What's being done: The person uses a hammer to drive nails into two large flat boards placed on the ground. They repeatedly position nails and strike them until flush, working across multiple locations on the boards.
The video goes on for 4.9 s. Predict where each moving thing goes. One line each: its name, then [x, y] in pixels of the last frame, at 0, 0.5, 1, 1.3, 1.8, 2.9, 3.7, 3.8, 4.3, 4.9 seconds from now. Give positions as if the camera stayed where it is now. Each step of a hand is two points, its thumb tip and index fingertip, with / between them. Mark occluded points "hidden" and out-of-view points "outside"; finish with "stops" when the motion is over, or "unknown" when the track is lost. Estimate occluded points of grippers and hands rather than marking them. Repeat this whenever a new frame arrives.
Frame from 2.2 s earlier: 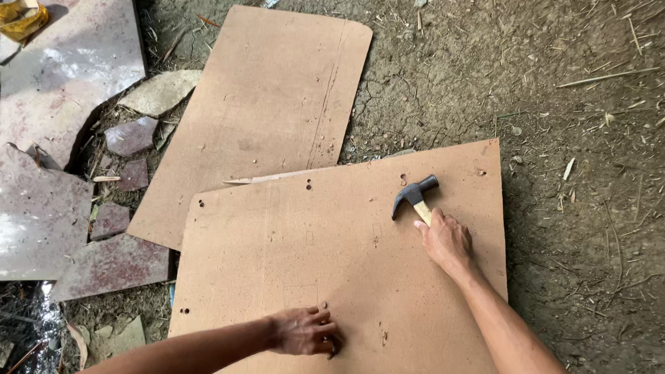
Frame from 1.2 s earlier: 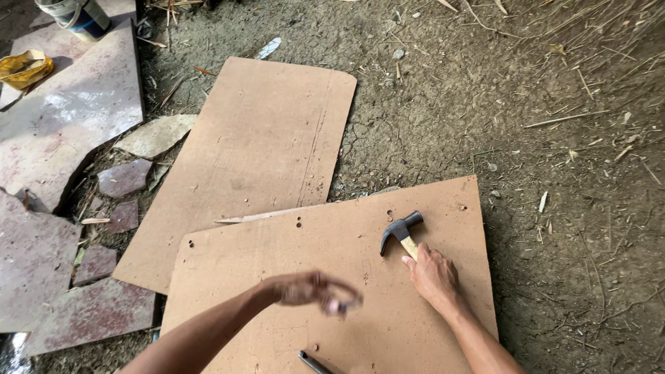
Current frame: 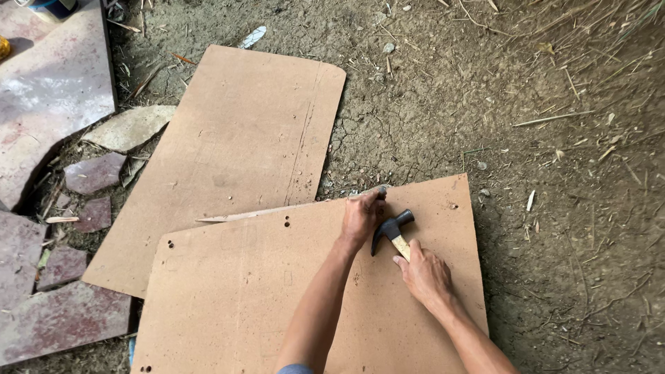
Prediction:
claw hammer with wooden handle: [396, 236] [433, 142] [484, 95] [414, 160] [423, 144] [475, 95] [429, 202] [413, 229] [376, 251] [371, 249]
left hand: [376, 195]/[383, 192] [386, 200]/[387, 190] [387, 201]/[389, 191] [387, 203]/[390, 191] [381, 202]/[387, 191] [386, 202]/[389, 194] [387, 201]/[387, 192] [386, 201]/[387, 193] [382, 200]/[385, 196] [379, 202]/[380, 196]
right hand: [401, 257]/[413, 255] [431, 175]/[422, 176] [451, 152]/[442, 166] [416, 171]/[420, 182] [422, 162]/[426, 183] [438, 152]/[431, 169] [426, 223]/[427, 234] [420, 247]/[423, 250] [371, 282]/[397, 258] [367, 283]/[389, 267]

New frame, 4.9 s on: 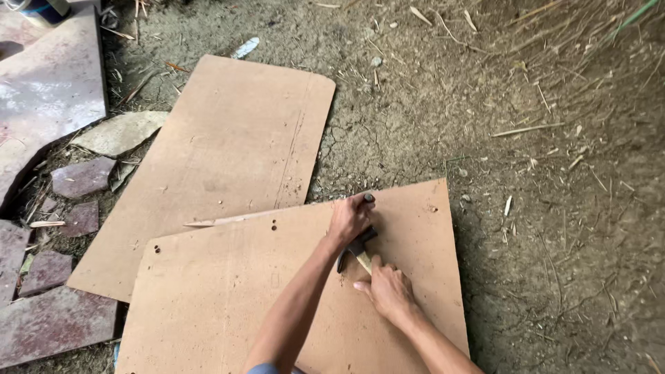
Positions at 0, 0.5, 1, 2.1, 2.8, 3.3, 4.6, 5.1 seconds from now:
steel hole punch: [368, 199] [360, 199] [360, 203] [347, 182] [348, 195] [355, 199] [312, 233] [331, 216]
dark metal punch: [289, 362] [289, 362] [289, 362] [289, 362] [289, 362] [289, 362] hidden [319, 232]
left hand: [367, 207]/[368, 201] [365, 205]/[366, 201] [360, 202]/[366, 199] [356, 187]/[353, 188] [352, 190]/[353, 191] [360, 204]/[362, 197] [307, 233]/[310, 240] [322, 210]/[330, 218]

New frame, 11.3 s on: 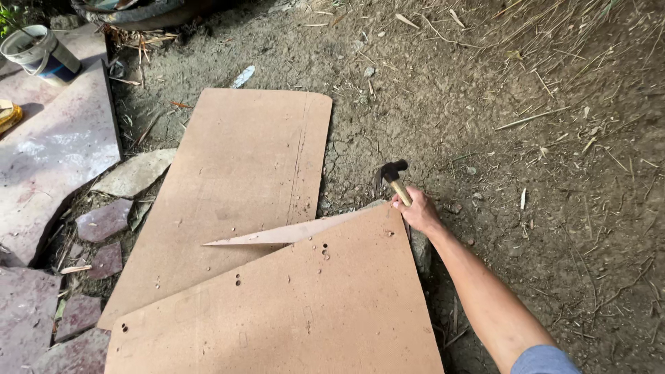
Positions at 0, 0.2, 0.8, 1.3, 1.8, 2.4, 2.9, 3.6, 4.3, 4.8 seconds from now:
claw hammer with wooden handle: [396, 182] [399, 181] [402, 181] [401, 182] [396, 184] [397, 185] [400, 185] [401, 185] [416, 179] [403, 183]
steel hole punch: hidden hidden hidden [253, 233] [370, 200] [374, 200] [376, 199] [384, 200] [397, 194] [379, 197]
dark metal punch: hidden hidden [247, 250] [197, 236] [141, 221] stops
large brown board with punched holes: [281, 312] [282, 317] [287, 326] [286, 324] [280, 311] [278, 306] [277, 306] [275, 307] [296, 331] [274, 310]
right hand: [392, 201]/[393, 197] [393, 199]/[397, 195] [400, 198]/[402, 194] [399, 199]/[403, 195] [393, 201]/[395, 198] [392, 203]/[394, 199] [397, 203]/[397, 200] [399, 204]/[398, 200] [406, 201]/[411, 195] [399, 203]/[401, 200]

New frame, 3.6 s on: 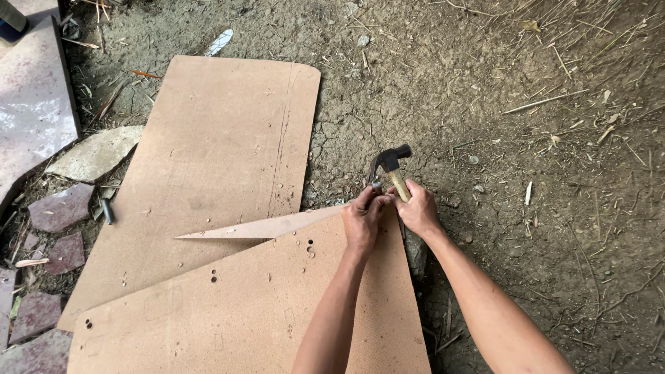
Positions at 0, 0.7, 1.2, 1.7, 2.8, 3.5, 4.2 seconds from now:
claw hammer with wooden handle: [394, 172] [410, 166] [397, 170] [396, 169] [418, 153] [413, 168] [415, 152]
steel hole punch: [375, 188] [389, 182] [370, 185] [369, 186] [385, 188] [387, 192] [382, 190]
large brown board with punched holes: [256, 306] [278, 331] [255, 309] [254, 308] [241, 315] stops
left hand: [381, 194]/[383, 184] [395, 188]/[390, 177] [380, 191]/[381, 184] [378, 193]/[378, 186] [391, 191]/[390, 184] stops
right hand: [392, 193]/[391, 189] [399, 189]/[404, 182] [391, 192]/[393, 188] [390, 193]/[391, 190] [420, 176]/[416, 178] [423, 174]/[421, 182] [427, 175]/[431, 192]

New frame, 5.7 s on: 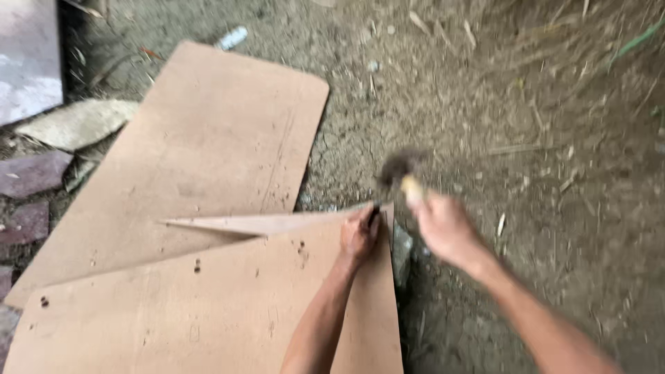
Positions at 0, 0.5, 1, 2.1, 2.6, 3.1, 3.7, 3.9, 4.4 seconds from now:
claw hammer with wooden handle: [406, 179] [428, 171] [394, 199] [392, 198] [390, 197] [386, 201] [387, 202] [396, 198] [395, 173]
steel hole punch: [374, 212] [382, 211] [372, 214] [364, 205] [339, 195] [359, 196] [363, 205] [366, 204] [376, 206]
large brown board with punched holes: [220, 306] [220, 306] [220, 306] [227, 306] [231, 308] [234, 306] [230, 307] [225, 311] [225, 311]
left hand: [381, 212]/[378, 198] [390, 209]/[388, 194] [380, 213]/[377, 201] [369, 203]/[376, 197] [347, 195]/[345, 193] [359, 198]/[364, 191] [364, 211]/[368, 204] [369, 209]/[371, 202] [378, 210]/[378, 202]
right hand: [416, 191]/[417, 213] [418, 203]/[424, 221] [407, 211]/[410, 220] [382, 228]/[387, 226] [370, 225]/[386, 229] [365, 227]/[387, 229] [369, 228]/[384, 232] [394, 212]/[395, 225] [406, 196]/[406, 212]

